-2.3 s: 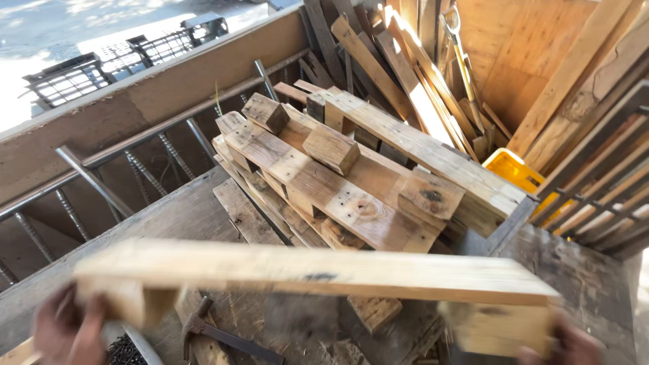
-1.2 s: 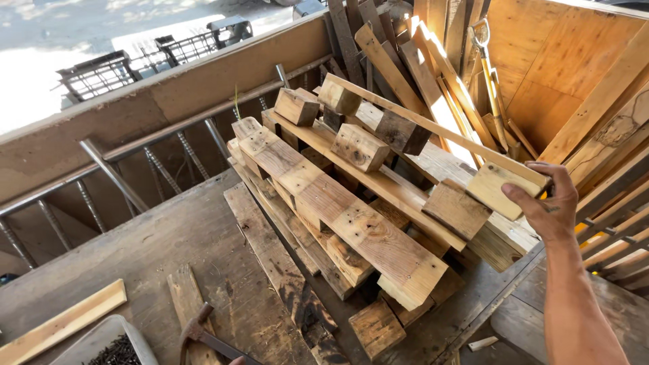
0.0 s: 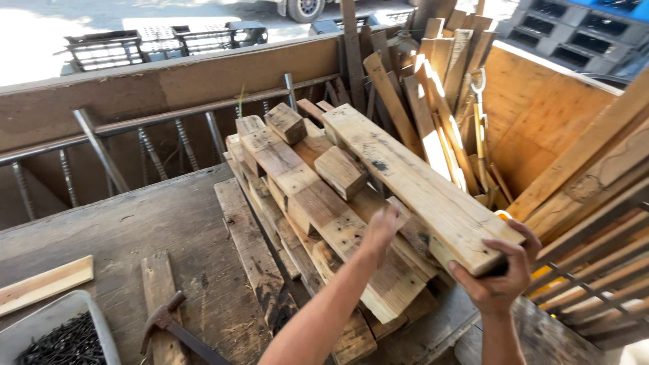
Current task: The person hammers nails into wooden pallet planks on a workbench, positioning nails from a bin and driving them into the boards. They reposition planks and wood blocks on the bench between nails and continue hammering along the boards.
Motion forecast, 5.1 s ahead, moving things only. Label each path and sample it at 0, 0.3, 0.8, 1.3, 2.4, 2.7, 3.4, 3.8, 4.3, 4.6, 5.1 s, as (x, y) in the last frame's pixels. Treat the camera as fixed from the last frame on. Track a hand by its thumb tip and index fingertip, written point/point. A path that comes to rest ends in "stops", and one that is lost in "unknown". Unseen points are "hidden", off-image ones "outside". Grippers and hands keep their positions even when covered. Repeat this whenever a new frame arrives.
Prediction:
pale pallet plank with three attached blocks: (416, 182) (425, 207) (380, 205) (384, 202) (322, 271) (322, 271) hidden hidden hidden hidden hidden
yellowish wood block: (353, 340) (353, 340) (353, 340) (353, 340) outside outside outside outside outside outside outside
wood block with dark stain: (387, 324) (387, 324) (387, 324) (387, 324) (371, 359) outside outside outside outside outside outside
grey-brown wood block: (420, 305) (420, 305) (420, 305) (420, 305) (413, 348) (383, 362) outside outside outside outside outside
left hand: (396, 204)/(399, 211) (443, 205)/(440, 202) (376, 250)/(360, 229) outside/(258, 351) outside/(306, 350) outside outside outside outside outside outside
right hand: (453, 261)/(487, 242) (507, 291)/(556, 266) (474, 275)/(507, 245) (461, 278)/(490, 258) (417, 347)/(431, 317) (379, 363)/(391, 334) outside/(350, 343) outside outside outside outside

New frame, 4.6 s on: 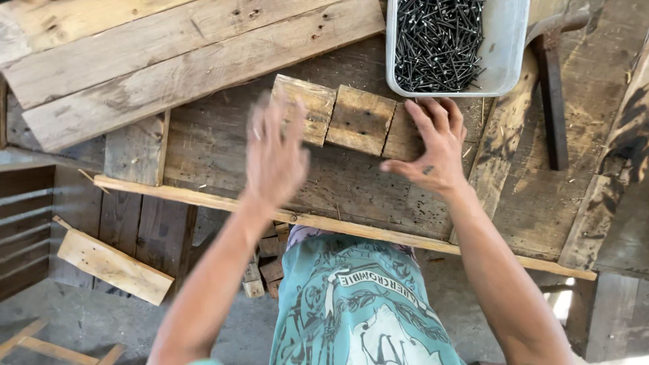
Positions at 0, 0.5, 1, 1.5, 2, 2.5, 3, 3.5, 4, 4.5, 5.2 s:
yellowish wood block: (304, 109) (304, 109) (304, 109) (304, 109) (304, 109) (304, 109) (304, 109) (304, 109) (332, 190) (338, 205) (341, 201)
wood block with dark stain: (361, 121) (361, 121) (361, 121) (361, 121) (361, 121) (361, 121) (361, 121) (361, 121) (381, 198) (384, 212) (381, 211)
grey-brown wood block: (412, 133) (413, 134) (413, 134) (413, 134) (413, 134) (413, 134) (413, 134) (409, 134) (435, 212) (437, 229) (436, 230)
left hand: (298, 147)/(299, 103) (284, 208)/(274, 199) (286, 228)/(283, 211) (206, 240)/(227, 226) (308, 235)/(315, 217) (297, 232)/(301, 214) (279, 217)/(277, 197) (244, 145)/(230, 136) (337, 204)/(306, 138) (320, 233)/(336, 171) (325, 230)/(343, 165)
right hand: (382, 171)/(413, 103) (492, 238)/(508, 227) (435, 241)/(445, 229) (428, 245)/(436, 229) (454, 252)/(461, 239) (448, 204)/(452, 198) (437, 161)/(475, 130) (384, 169)/(434, 111) (420, 233)/(458, 184) (412, 249)/(454, 199) (411, 250)/(452, 199)

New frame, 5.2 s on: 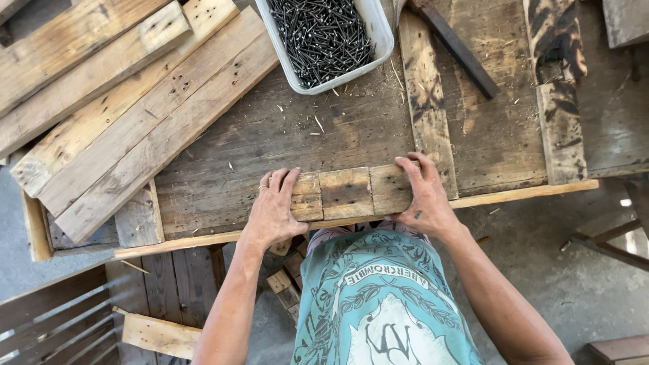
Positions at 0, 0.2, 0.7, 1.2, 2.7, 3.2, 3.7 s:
wood block with dark stain: (346, 194) (346, 192) (357, 192) (406, 188) hidden hidden hidden
grey-brown wood block: (391, 189) (404, 187) (538, 169) (546, 169) hidden hidden hidden
narrow plank with pale end: (86, 83) (86, 83) (86, 83) (86, 83) (86, 83) outside (16, 87)
left hand: (305, 228)/(296, 167) (321, 229)/(302, 160) (362, 229)/(338, 167) (406, 229)/(391, 152) (172, 66)/(117, 39) (143, 12)/(117, 14) (172, 31)/(155, 36)
right hand: (388, 219)/(398, 158) (400, 219)/(414, 155) (555, 199)/(553, 143) (549, 206)/(569, 129) unknown

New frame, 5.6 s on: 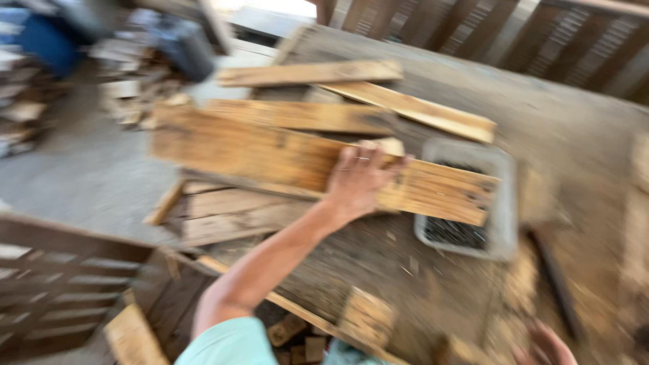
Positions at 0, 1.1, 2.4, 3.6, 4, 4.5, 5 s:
wide orange-brown weathered plank: (322, 167) outside outside outside outside outside outside
left hand: (369, 197)/(408, 158) outside/(498, 364) outside/(320, 326) (346, 342)/(300, 308) (350, 331)/(317, 300) outside outside
right hand: (528, 355)/(553, 331) outside outside outside outside outside outside

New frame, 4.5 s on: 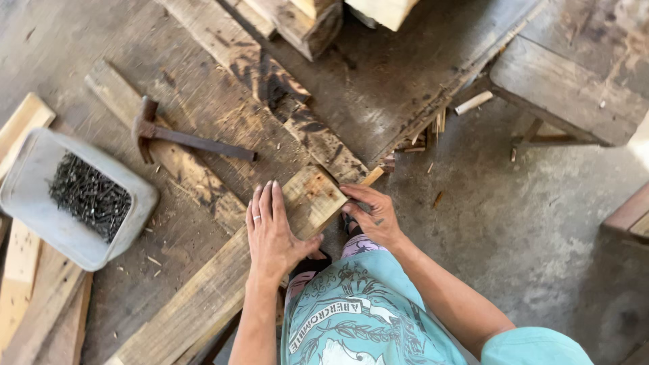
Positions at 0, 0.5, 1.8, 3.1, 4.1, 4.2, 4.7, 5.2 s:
wide orange-brown weathered plank: (223, 284) (233, 277) (234, 271) (239, 267) (232, 264) (232, 264) (232, 267) (237, 272)
left hand: (316, 240)/(268, 186) (315, 237)/(278, 182) stops

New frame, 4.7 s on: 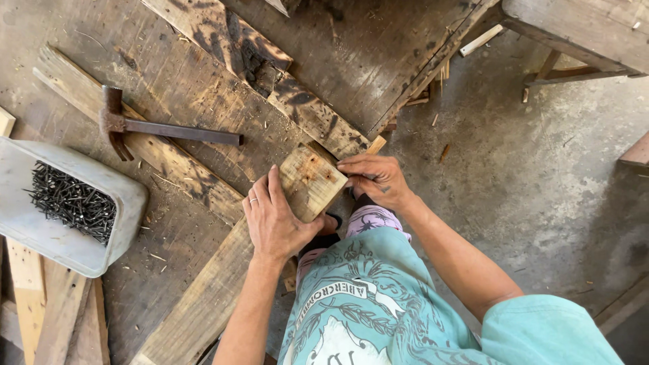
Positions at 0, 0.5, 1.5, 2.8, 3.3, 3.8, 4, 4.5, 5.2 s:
wide orange-brown weathered plank: (233, 262) (236, 262) (235, 264) (237, 263) (233, 265) (233, 261) (232, 261) (239, 268) (250, 251)
rusty claw hammer: (167, 130) (167, 130) (167, 130) (167, 130) (167, 130) (167, 130) (167, 130) (167, 130) (153, 118)
left hand: (319, 219)/(272, 166) (321, 220)/(273, 166) (317, 222)/(267, 169) (296, 195)/(272, 172) (296, 196)/(270, 173) (296, 194)/(268, 173) (296, 194)/(269, 173) (295, 197)/(262, 172) (98, 194)/(90, 192)
right hand: (356, 179)/(343, 167) (347, 182)/(342, 171) (348, 181)/(341, 171) (340, 185)/(337, 173) (345, 185)/(339, 168) (342, 184)/(341, 171) (344, 183)/(342, 170) (372, 165)/(371, 152) (215, 143)/(199, 110)

